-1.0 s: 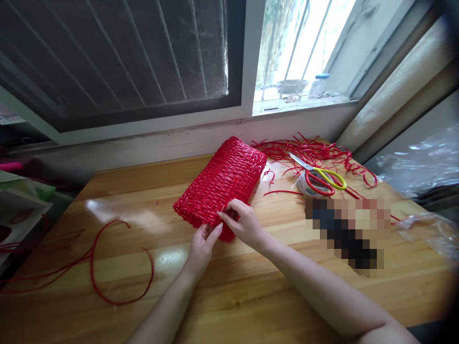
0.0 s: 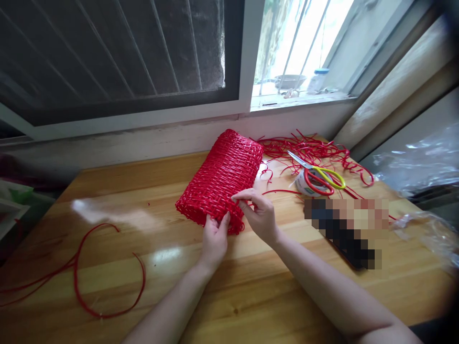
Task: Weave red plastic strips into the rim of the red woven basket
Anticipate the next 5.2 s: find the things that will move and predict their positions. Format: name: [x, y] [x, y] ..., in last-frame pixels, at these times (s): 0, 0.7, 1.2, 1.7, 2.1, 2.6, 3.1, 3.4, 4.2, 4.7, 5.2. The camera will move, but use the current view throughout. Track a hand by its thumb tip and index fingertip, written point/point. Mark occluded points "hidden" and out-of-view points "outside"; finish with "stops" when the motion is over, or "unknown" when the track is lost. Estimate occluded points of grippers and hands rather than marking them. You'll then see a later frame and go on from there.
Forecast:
red plastic weaving strip: [232, 204] [235, 205] [233, 211] [225, 221] [221, 235] [226, 234] [223, 217] [224, 215] [229, 209] stops
left hand: [230, 211]/[225, 200] [233, 212]/[231, 201] [233, 214]/[232, 205] [229, 234]/[226, 226] [223, 250]/[218, 262] [223, 238]/[226, 257] [229, 223]/[230, 214] [230, 218]/[233, 215] [232, 219]/[230, 212] [232, 219]/[230, 213] [232, 218]/[228, 210]
right hand: [240, 201]/[233, 200] [241, 201]/[240, 198] [233, 205]/[234, 207] [234, 207]/[228, 199] [234, 217]/[225, 206] [226, 226]/[223, 227] [223, 209]/[229, 210] [225, 207]/[230, 202] [238, 207]/[227, 203] [239, 210]/[230, 208] [238, 211]/[232, 212]

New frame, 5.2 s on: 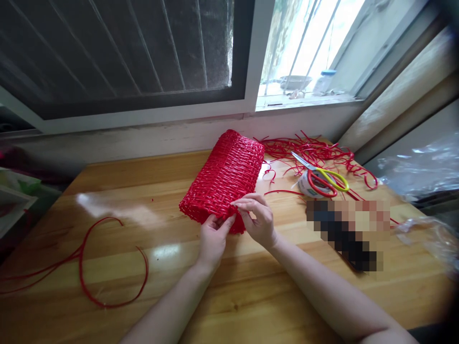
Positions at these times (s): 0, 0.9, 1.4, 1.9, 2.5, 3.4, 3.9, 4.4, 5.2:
left hand: [235, 215]/[231, 207] [238, 216]/[235, 210] [239, 217]/[236, 212] [234, 217]/[232, 209] [234, 223]/[230, 208] [228, 213]/[226, 208] stops

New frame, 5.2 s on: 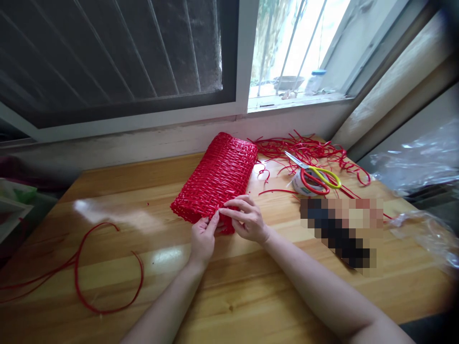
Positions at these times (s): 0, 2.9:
right hand: [234, 217]/[220, 212] [233, 210]/[226, 200]

